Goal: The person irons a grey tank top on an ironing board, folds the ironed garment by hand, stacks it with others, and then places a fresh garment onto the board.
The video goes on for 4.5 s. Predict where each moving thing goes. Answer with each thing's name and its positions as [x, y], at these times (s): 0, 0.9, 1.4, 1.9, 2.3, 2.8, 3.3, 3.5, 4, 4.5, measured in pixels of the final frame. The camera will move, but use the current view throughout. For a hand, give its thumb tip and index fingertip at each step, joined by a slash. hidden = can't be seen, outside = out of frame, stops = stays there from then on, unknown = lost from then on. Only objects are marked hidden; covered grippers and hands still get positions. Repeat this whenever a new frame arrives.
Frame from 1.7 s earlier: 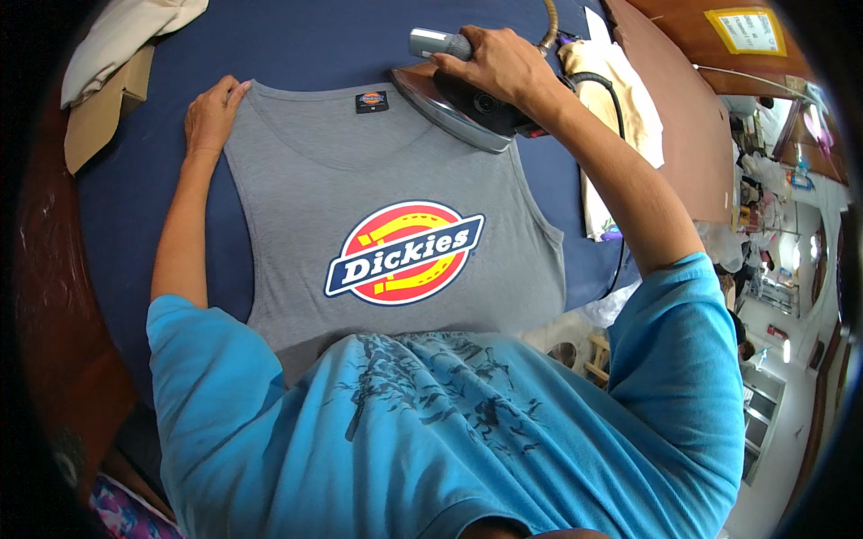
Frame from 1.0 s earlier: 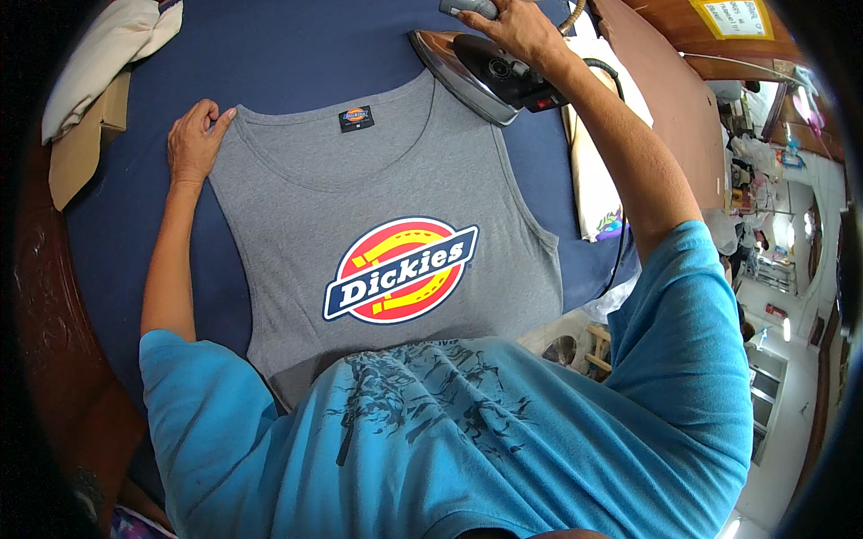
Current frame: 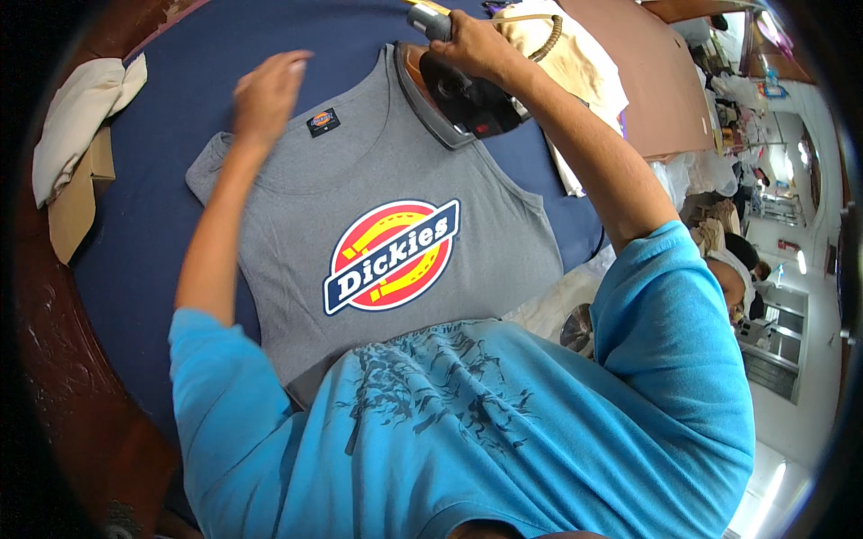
black and silver steam iron: [458, 92] [560, 245] [526, 205] [517, 196] [471, 136] [429, 80] [408, 78] [361, 84] [250, 194] [240, 227]
left hand: [300, 64]/[304, 57] [421, 77]/[427, 51] [423, 72]/[426, 46] [419, 71]/[424, 47] [359, 58]/[362, 25] [212, 140]/[204, 146] [211, 137]/[203, 143] [214, 135]/[205, 144] [214, 128]/[207, 133] [256, 346]/[262, 357]
right hand: [434, 48]/[451, 31] [567, 221]/[583, 212] [524, 177]/[548, 177] [512, 158]/[533, 151] [448, 89]/[481, 88] [387, 31]/[416, 26] [366, 39]/[392, 22] [323, 67]/[337, 30] [204, 204]/[211, 164] [189, 252]/[201, 202]

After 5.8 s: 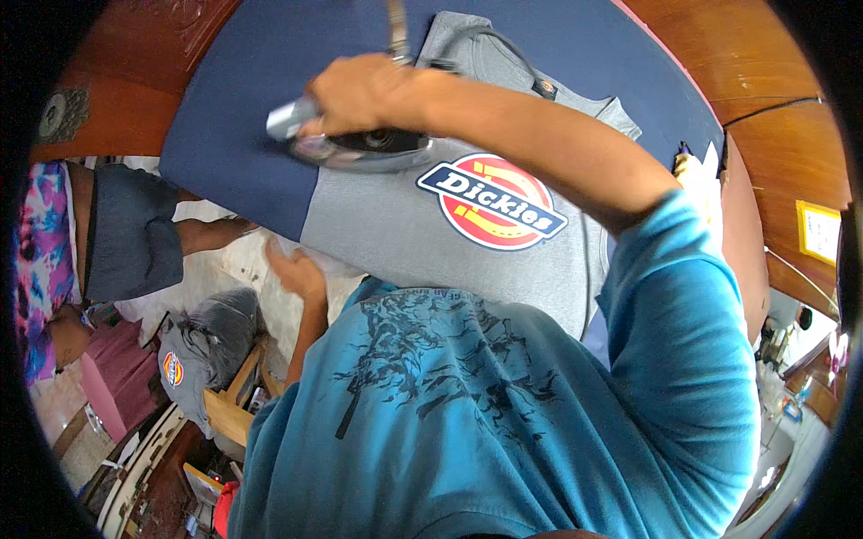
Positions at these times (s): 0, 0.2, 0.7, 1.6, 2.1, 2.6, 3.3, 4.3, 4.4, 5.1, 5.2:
black and silver steam iron: [361, 139] [451, 101] [479, 83] [494, 45] [497, 81] [602, 140] [565, 88] [599, 153] [598, 150] [628, 173] [634, 154]
left hand: [296, 245]/[274, 238] [324, 186]/[297, 161] [371, 165]/[365, 131] [372, 131]/[370, 103] [488, 25]/[472, 19] [482, 20]/[471, 16] [464, 31]/[489, 20] unknown
right hand: [309, 135]/[335, 101] [404, 60]/[433, 49] [459, 44]/[486, 42] [480, 8]/[502, 7] [482, 52]/[516, 57] [608, 97]/[627, 107] [556, 57]/[574, 59] [599, 124]/[619, 125] [601, 121]/[620, 124] [646, 127]/[659, 139] [656, 119]/[663, 130]

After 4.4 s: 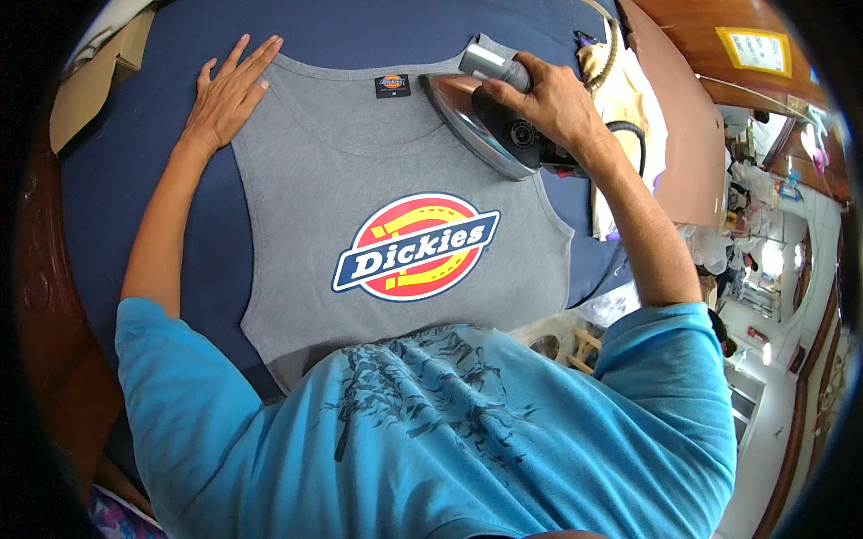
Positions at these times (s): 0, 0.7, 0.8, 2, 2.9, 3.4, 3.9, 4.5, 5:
black and silver steam iron: [496, 125] [539, 115] [535, 86] [564, 263] [630, 274] [632, 146] [659, 280] hidden hidden
grey Dickies tank top: [407, 221] [407, 221] [407, 221] [407, 221] [407, 221] [391, 221] [374, 304] [280, 538] outside
right hand: [482, 88]/[505, 68] [537, 51]/[557, 53] [544, 32]/[555, 38] [570, 246]/[584, 238] [652, 245]/[660, 238] [628, 142]/[648, 126] [572, 290]/[581, 263] outside unknown

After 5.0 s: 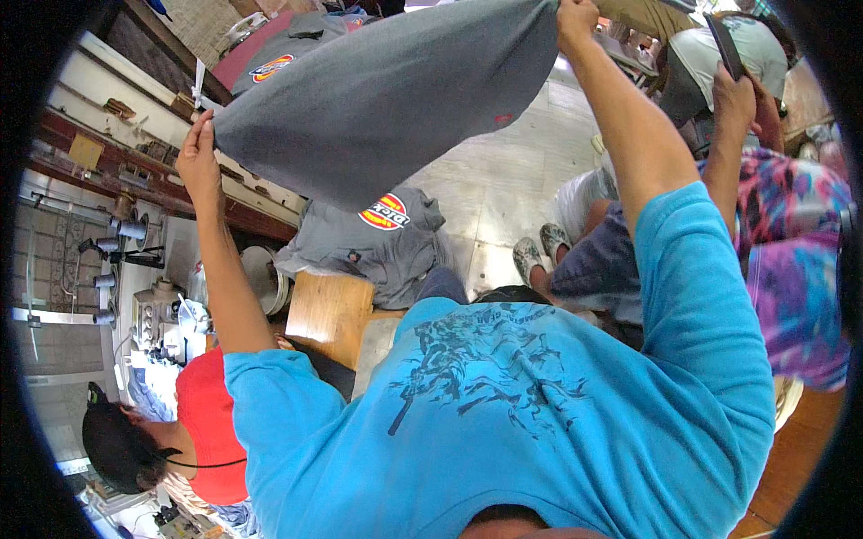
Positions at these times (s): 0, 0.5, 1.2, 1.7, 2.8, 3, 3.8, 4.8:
grey Dickies tank top: [384, 101] outside outside outside outside outside stops
left hand: [207, 122]/[210, 113] outside outside outside outside outside outside outside

